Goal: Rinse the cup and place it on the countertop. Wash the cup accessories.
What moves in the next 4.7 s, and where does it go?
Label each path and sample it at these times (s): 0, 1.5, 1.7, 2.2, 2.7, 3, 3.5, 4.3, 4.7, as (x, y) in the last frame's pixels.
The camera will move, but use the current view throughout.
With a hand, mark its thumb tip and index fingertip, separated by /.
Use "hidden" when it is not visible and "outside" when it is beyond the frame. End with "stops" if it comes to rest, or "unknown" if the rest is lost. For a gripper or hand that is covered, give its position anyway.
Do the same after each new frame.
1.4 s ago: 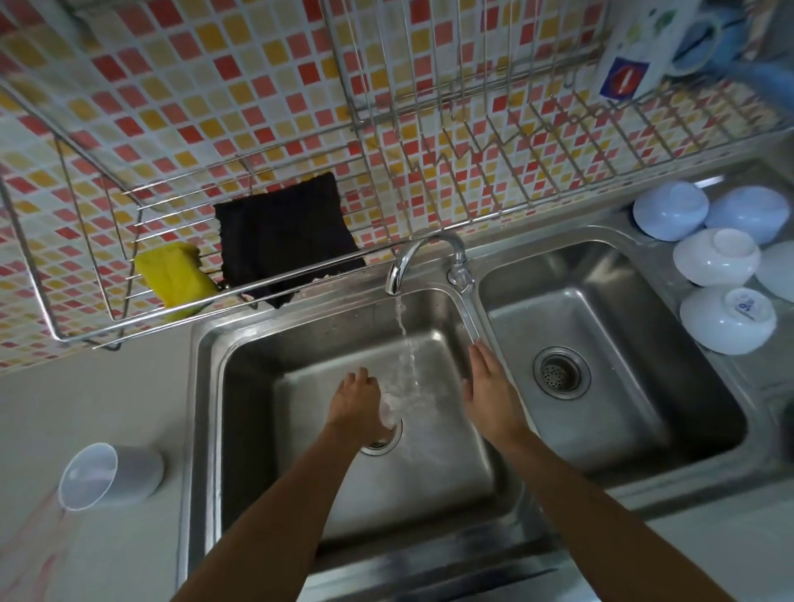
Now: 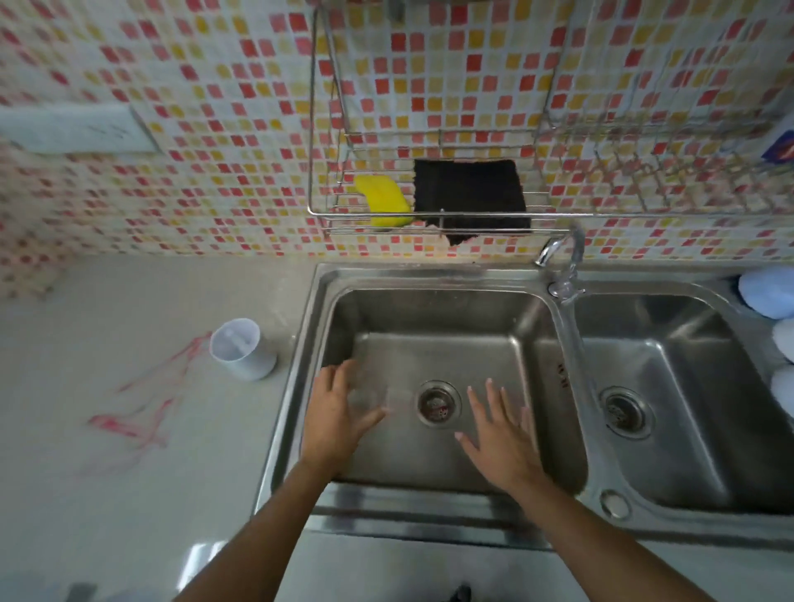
clear plastic cup: (366, 391) (199, 428) stops
small white plastic tube: (237, 339) (225, 342) (224, 346) (233, 315) (319, 309) (354, 288) (427, 285) (418, 295) (425, 298)
yellow sponge: (383, 200) (383, 200) (383, 200) (383, 200) (364, 191) (392, 134) (450, 280) (442, 295) (451, 296)
left hand: (391, 412)/(359, 364) (224, 341)/(233, 338) (212, 360)/(223, 348) (222, 296)/(230, 294) (297, 291)/(302, 299) (328, 286)/(333, 302) (418, 281)/(421, 289) (420, 290)/(421, 299) (413, 291)/(415, 302)
right hand: (458, 429)/(473, 384) (208, 368)/(239, 320) (213, 370)/(241, 323) (254, 250)/(255, 235) (351, 195)/(367, 179) (382, 138)/(388, 100) (449, 289)/(453, 257) (442, 317)/(437, 283) (441, 318)/(446, 277)

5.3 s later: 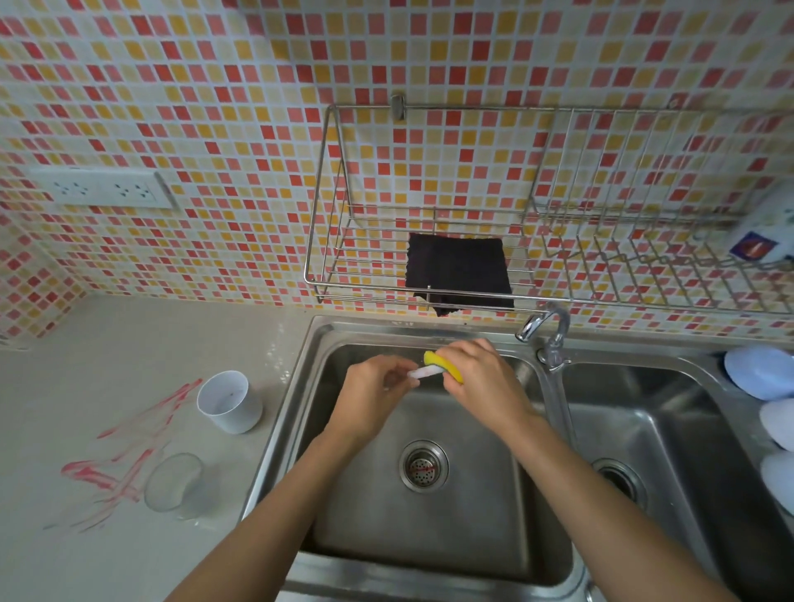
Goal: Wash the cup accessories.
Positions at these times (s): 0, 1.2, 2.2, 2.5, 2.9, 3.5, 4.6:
small white plastic tube: (424, 371) (422, 363) (451, 363) (449, 363) (454, 367) (462, 374) (522, 356)
yellow sponge: (443, 365) (447, 368) (479, 353) (478, 356) (452, 372) (488, 373) (544, 375)
left hand: (416, 380)/(416, 367) (422, 359)/(425, 378) (430, 361)/(433, 368) (433, 355)/(438, 368) (426, 356)/(437, 376) (443, 363)/(449, 381) (522, 353)/(517, 352)
right hand: (451, 381)/(438, 360) (442, 387)/(444, 350) (474, 375)/(482, 340) (474, 375)/(479, 341) (454, 392)/(446, 360) (485, 388)/(491, 355) (534, 378)/(557, 350)

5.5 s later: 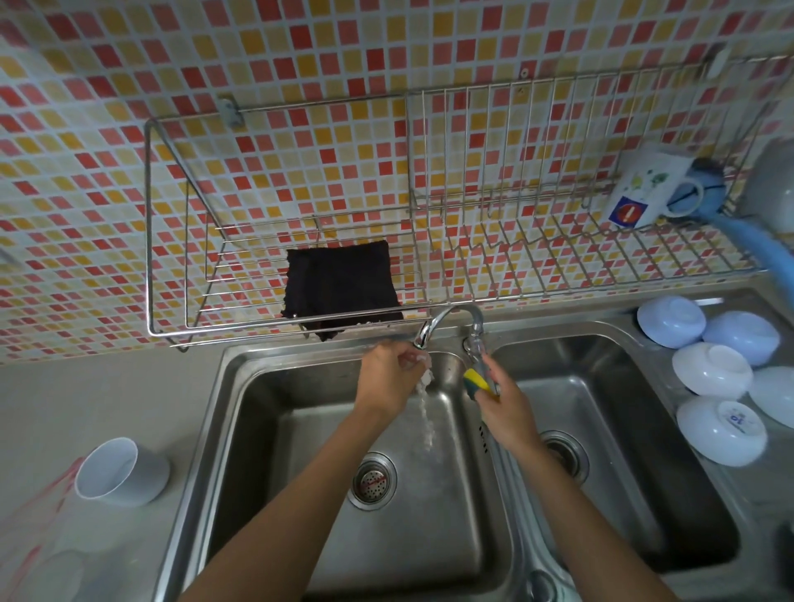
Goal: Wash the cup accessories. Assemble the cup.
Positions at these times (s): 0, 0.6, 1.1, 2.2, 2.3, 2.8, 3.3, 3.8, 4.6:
small white plastic tube: (424, 377) (331, 428) (317, 461) (290, 448) (292, 470) (213, 478) (47, 459) (84, 473) (95, 472)
yellow sponge: (478, 382) (427, 398) (429, 398) (445, 400) (439, 416) (258, 374) (232, 280) (241, 291) (241, 291)
left hand: (425, 360)/(425, 357) (322, 416)/(320, 408) (307, 452)/(305, 442) (296, 454)/(290, 454) (297, 478)/(292, 477) (212, 475)/(210, 474) (40, 452)/(45, 449) (75, 458)/(78, 457) (89, 467)/(101, 460)
right hand: (480, 390)/(485, 353) (406, 389)/(412, 375) (416, 374)/(407, 389) (443, 405)/(444, 389) (437, 444)/(433, 417) (243, 366)/(252, 317) (215, 292)/(238, 266) (126, 354)/(131, 316) (87, 516)/(116, 451)

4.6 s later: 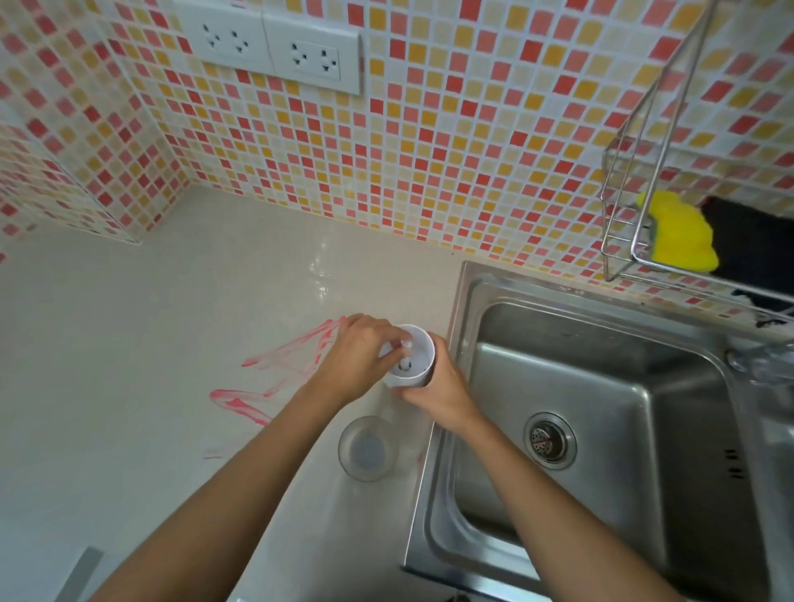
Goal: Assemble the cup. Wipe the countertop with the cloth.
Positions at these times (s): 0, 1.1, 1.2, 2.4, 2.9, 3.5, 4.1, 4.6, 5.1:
clear plastic cup: (368, 448) (366, 435) (364, 430) hidden hidden hidden hidden hidden hidden
white cup-shaped cover: (411, 356) (380, 419) (381, 415) (388, 412) stops
black cloth: (753, 256) (753, 256) (753, 256) (753, 256) (753, 256) (753, 256) (791, 262) (772, 209) (517, 408)
left hand: (404, 346)/(406, 342) (392, 456)/(381, 400) (396, 457)/(370, 390) (402, 455)/(375, 396) (324, 436)/(321, 375) (660, 330)/(675, 255) (700, 303)/(703, 230) (686, 334)/(706, 249) (423, 450)/(370, 371)
right hand: (391, 391)/(414, 337) (382, 440)/(382, 360) (375, 442)/(369, 369) (365, 436)/(389, 382) (424, 380)/(440, 351) outside (732, 264)/(731, 237) outside (536, 426)/(531, 400)

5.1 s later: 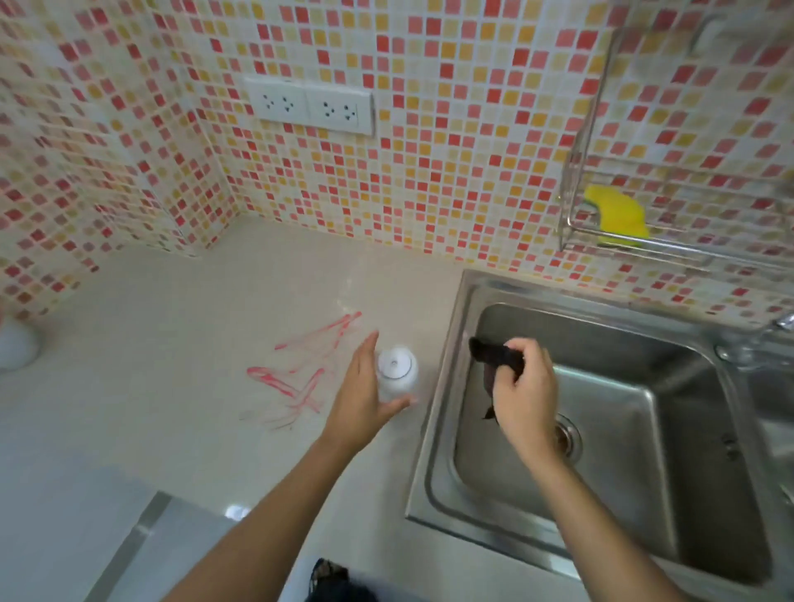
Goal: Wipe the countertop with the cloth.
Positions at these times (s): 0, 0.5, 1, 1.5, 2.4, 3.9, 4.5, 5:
white cup-shaped cover: (397, 374) (394, 374) (246, 294) (193, 290) (197, 278) (206, 273) (215, 283) (255, 280)
black cloth: (496, 365) (423, 451) (334, 476) (338, 339) (286, 437) (234, 407) (392, 314) (419, 414)
left hand: (417, 398)/(375, 335) (406, 403)/(388, 353) (277, 324)/(230, 276) (226, 315)/(176, 276) (228, 301)/(180, 266) (238, 293)/(190, 264) (248, 306)/(205, 279) (282, 304)/(241, 272)
right hand: (510, 374)/(503, 350) (410, 430)/(420, 415) (284, 495)/(290, 454) (296, 336)/(307, 317) (249, 431)/(261, 402) (200, 406)/(215, 376) (354, 304)/(374, 288) (378, 399)/(403, 375)

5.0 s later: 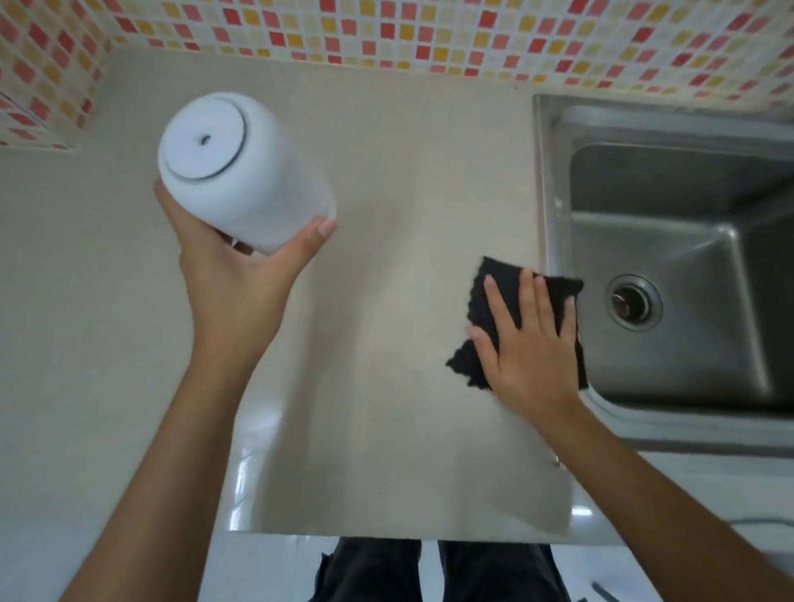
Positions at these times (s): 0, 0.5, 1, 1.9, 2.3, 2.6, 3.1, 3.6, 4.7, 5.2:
white cup-shaped cover: (242, 174) (327, 135) (296, 130) (171, 186) (277, 260) (319, 260) (366, 251) stops
black cloth: (521, 325) (514, 419) (460, 272) (375, 395) (435, 192) (471, 308) (523, 315) (540, 329) outside outside
left hand: (321, 216)/(200, 159) (411, 187)/(302, 136) (383, 193)/(285, 127) (263, 224)/(112, 162) (346, 298)/(231, 232) (379, 291)/(284, 232) (412, 289)/(336, 224) (504, 305)/(513, 287) outside outside
right hand: (479, 325)/(499, 281) (469, 408)/(500, 362) (421, 263)/(454, 229) (336, 421)/(320, 376) (391, 191)/(397, 157) (430, 316)/(437, 268) (513, 323)/(511, 284) (555, 285)/(572, 254) outside outside

